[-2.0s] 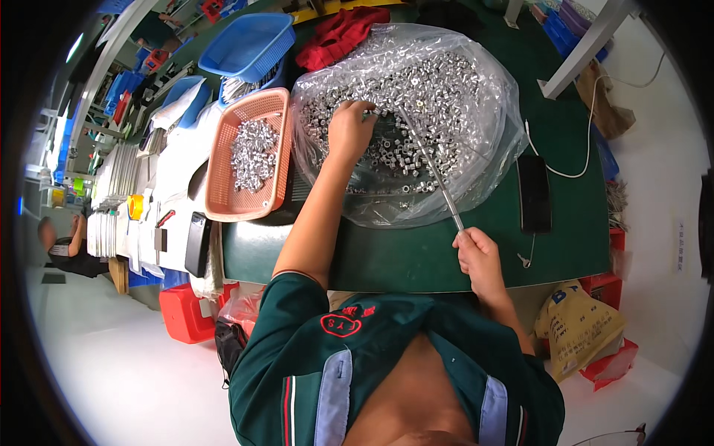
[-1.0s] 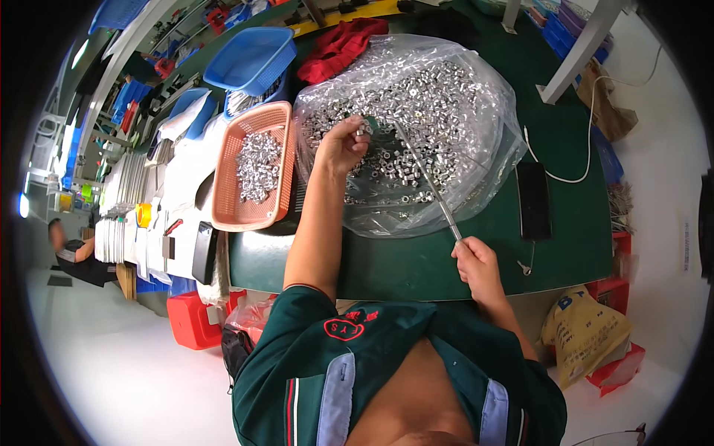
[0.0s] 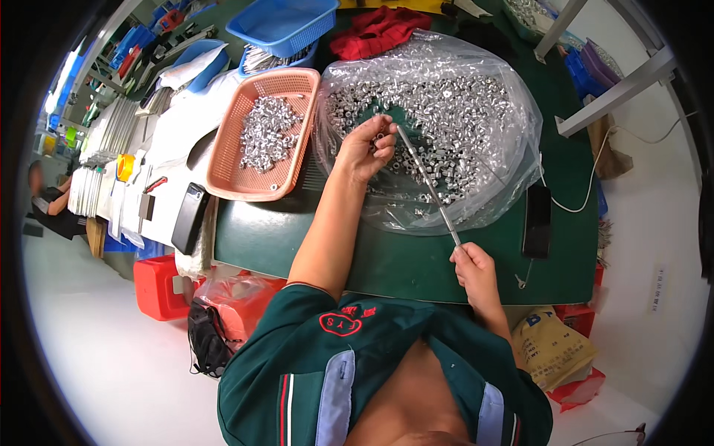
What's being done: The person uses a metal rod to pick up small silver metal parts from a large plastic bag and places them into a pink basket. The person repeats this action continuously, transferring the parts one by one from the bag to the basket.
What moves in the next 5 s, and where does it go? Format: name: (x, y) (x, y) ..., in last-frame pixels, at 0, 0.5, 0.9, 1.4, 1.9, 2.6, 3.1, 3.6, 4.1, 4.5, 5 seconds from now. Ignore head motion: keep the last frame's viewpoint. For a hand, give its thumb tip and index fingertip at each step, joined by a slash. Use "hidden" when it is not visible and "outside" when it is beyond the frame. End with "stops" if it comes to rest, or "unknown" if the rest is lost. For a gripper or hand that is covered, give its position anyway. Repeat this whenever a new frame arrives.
thin metal rod: (430, 186) (430, 188) (426, 187) (426, 191) (426, 187) (441, 184) (430, 190) (431, 188) (435, 192) (436, 186) (428, 200)
handful of small silver nuts: (379, 139) (377, 143) (379, 145) (381, 150) (390, 148) (393, 149) (387, 152) (391, 151) (401, 159) (392, 146) (381, 146)
left hand: (373, 115)/(386, 120) (382, 121)/(394, 116) (381, 116)/(394, 122) (390, 122)/(399, 127) (387, 118)/(399, 120) (392, 122)/(411, 123) (391, 122)/(402, 123) (390, 120)/(401, 120) (399, 124)/(417, 132) (386, 118)/(408, 115) (394, 139)/(396, 108)

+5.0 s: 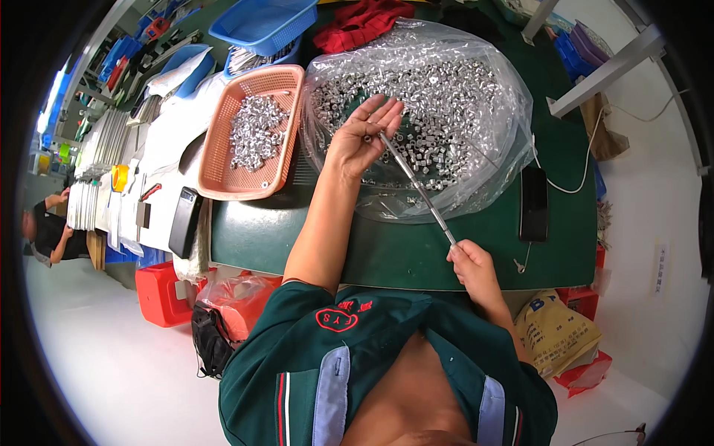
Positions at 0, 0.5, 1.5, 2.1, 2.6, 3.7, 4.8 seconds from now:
handful of small silver nuts: (368, 137) (386, 147) (381, 147) (374, 142) (366, 140) (378, 144) (370, 143)
left hand: (380, 129)/(381, 97) (395, 119)/(407, 112) (384, 116)/(399, 108) (343, 99)/(391, 96) (343, 100)/(387, 97) (380, 115)/(393, 114) (343, 100)/(393, 100)

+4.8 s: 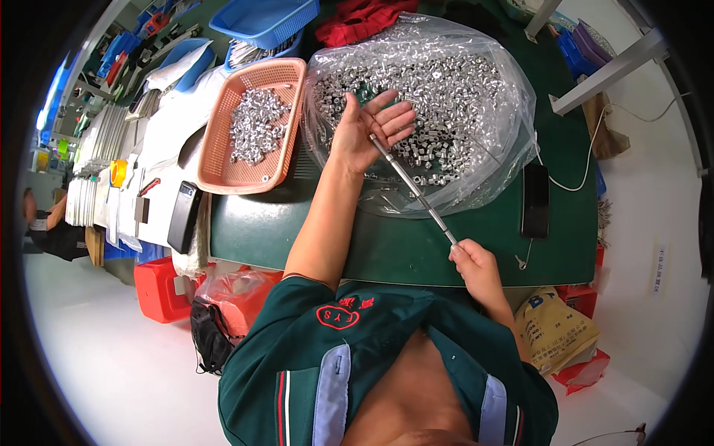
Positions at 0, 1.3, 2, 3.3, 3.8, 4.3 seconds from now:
thin metal rod: (414, 188) (450, 157) (443, 166) (424, 177) (443, 168) (435, 169)
left hand: (346, 93)/(396, 94) (410, 132)/(413, 117) (385, 142)/(384, 136) (397, 139)/(398, 122) (389, 147)/(393, 138) (377, 124)/(375, 124)
right hand: (454, 250)/(452, 260) (468, 220)/(462, 235) (463, 232)/(459, 246) (455, 242)/(451, 256) (463, 233)/(459, 246) (459, 235)/(455, 248)

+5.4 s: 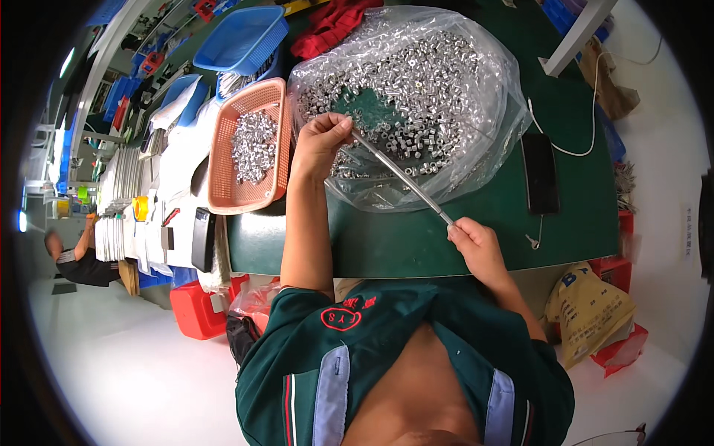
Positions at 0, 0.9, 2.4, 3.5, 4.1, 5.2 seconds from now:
thin metal rod: (403, 176) (421, 156) (427, 154) (406, 167) (407, 170) (411, 166)
left hand: (346, 122)/(350, 124) (381, 142)/(380, 131) (376, 125)/(375, 115) (338, 118)/(347, 111) (351, 114)/(353, 120) (380, 135)/(385, 133)
right hand: (451, 230)/(453, 237) (460, 221)/(459, 234) (461, 219)/(460, 233) (454, 225)/(456, 238) stops

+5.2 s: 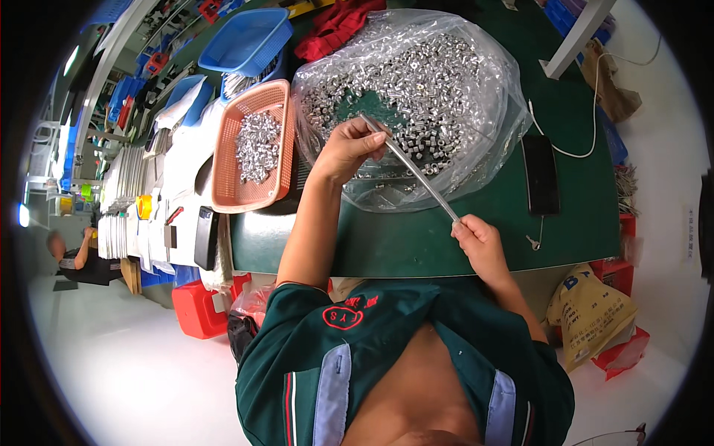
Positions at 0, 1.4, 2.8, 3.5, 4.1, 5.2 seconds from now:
thin metal rod: (412, 166) (424, 158) (408, 169) (421, 159) (406, 168) (424, 158)
left hand: (381, 135)/(386, 134) (389, 142)/(382, 134) (366, 133)/(369, 128) (380, 143)/(380, 134) (342, 122)/(351, 114) (387, 137)/(390, 130)

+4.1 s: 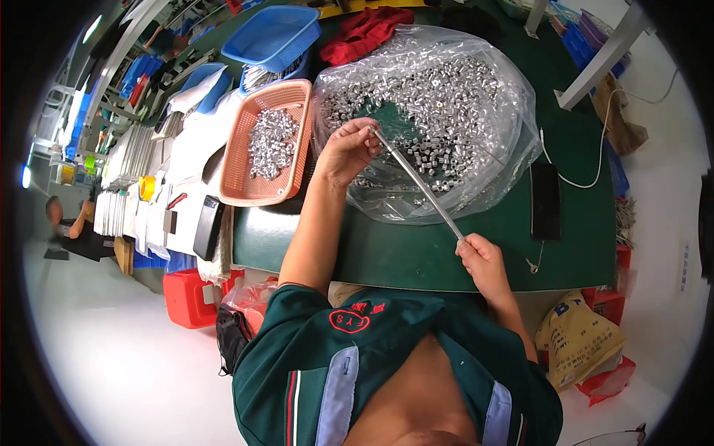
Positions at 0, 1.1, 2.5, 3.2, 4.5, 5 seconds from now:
thin metal rod: (418, 182) (437, 174) (444, 173) (430, 176) (430, 178) (422, 181)
small silver nut: hidden hidden (395, 117) (381, 126) hidden hidden
small silver nut: hidden hidden hidden hidden (355, 113) (378, 128)
left hand: (363, 130)/(372, 123) (403, 150)/(407, 143) (388, 115)/(388, 116) (374, 122)/(379, 125) (346, 114)/(355, 110) (371, 126)/(377, 122)

